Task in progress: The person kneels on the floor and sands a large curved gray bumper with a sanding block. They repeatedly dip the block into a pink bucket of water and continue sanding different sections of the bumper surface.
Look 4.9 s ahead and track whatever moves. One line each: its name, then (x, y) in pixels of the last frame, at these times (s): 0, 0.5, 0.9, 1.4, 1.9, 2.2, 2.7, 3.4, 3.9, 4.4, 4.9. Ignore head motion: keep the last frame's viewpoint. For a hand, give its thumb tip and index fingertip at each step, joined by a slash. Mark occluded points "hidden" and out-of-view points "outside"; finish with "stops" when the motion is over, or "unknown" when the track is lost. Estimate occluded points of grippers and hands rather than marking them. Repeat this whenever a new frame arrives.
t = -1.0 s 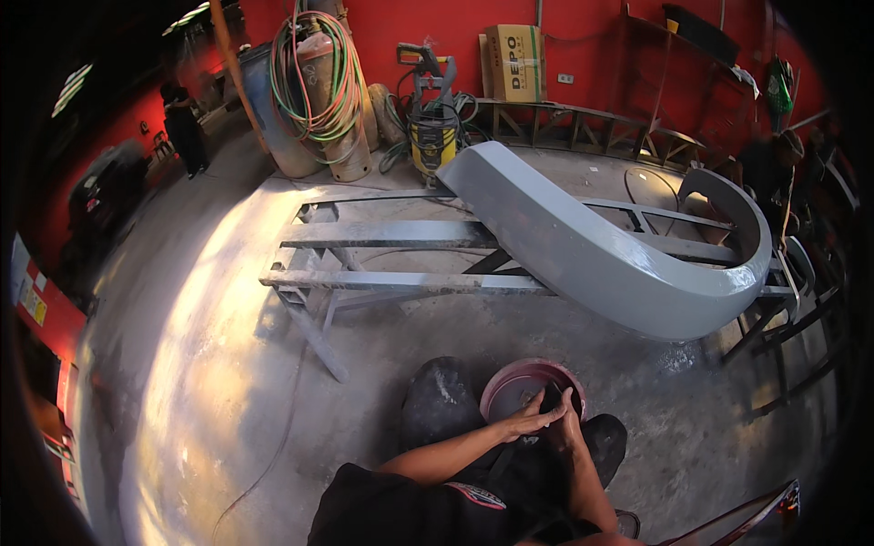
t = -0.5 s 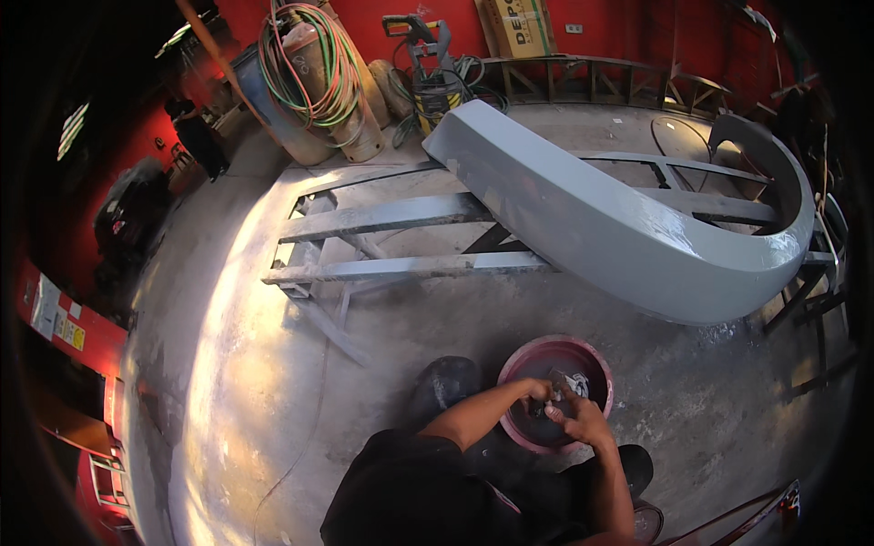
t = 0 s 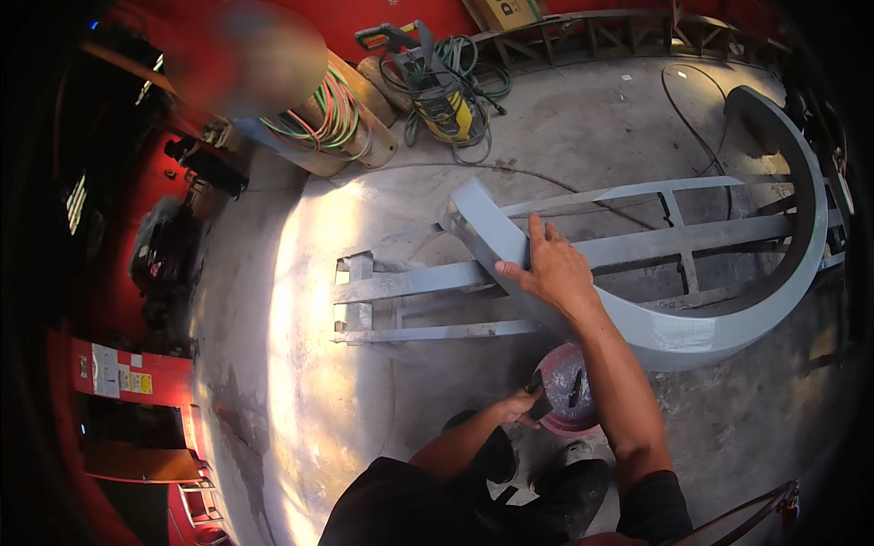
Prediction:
black and yellow sanding block: (538, 397) (438, 193) (492, 204) (481, 203) (484, 189) (497, 189) (481, 193) (485, 192) (479, 206) (464, 212) (488, 202)
left hand: (543, 384)/(542, 391) (444, 190)/(431, 182) (494, 190)/(485, 204) (487, 191)/(476, 205) (488, 183)/(484, 188) (502, 183)/(492, 187) (484, 185)/(479, 191) (488, 179)/(487, 190) (481, 196)/(476, 208) (466, 206)/(461, 208) (491, 192)/(489, 208)
right hand: (504, 265)/(540, 214) (474, 247)/(517, 217) (478, 252)/(518, 226) (476, 253)/(518, 230) (477, 247)/(518, 223) (479, 247)/(520, 222) (478, 249)/(520, 224) (482, 244)/(520, 221) (481, 247)/(517, 218) (488, 262)/(525, 231) (489, 252)/(524, 222)

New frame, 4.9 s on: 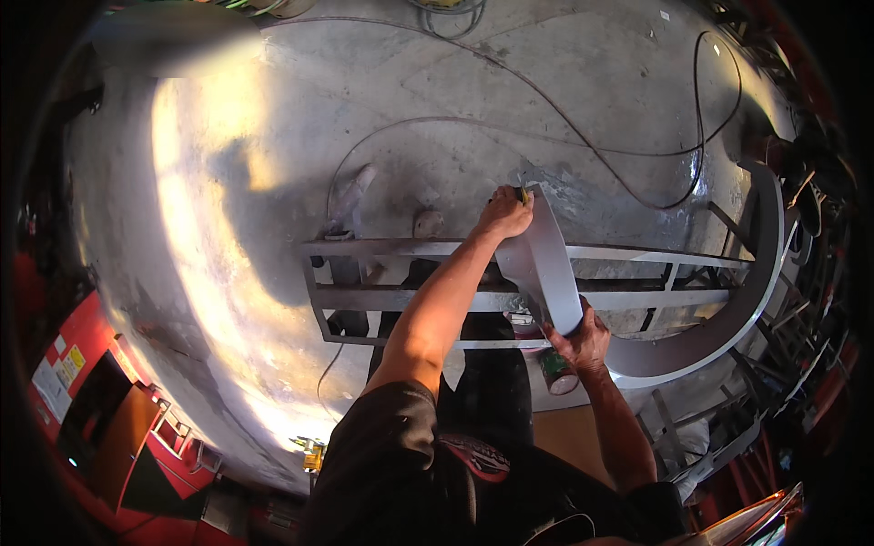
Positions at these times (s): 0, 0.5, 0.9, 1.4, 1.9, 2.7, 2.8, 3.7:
black and yellow sanding block: (519, 197) (512, 229) (514, 247) (519, 206) (557, 219) (555, 213) (564, 247) (566, 298)
left hand: (532, 198)/(512, 193) (524, 233)/(500, 220) (524, 244)/(503, 232) (529, 207)/(513, 199) (569, 221)/(545, 206) (569, 212)/(546, 202) (579, 256)/(553, 225) (567, 306)/(556, 264)

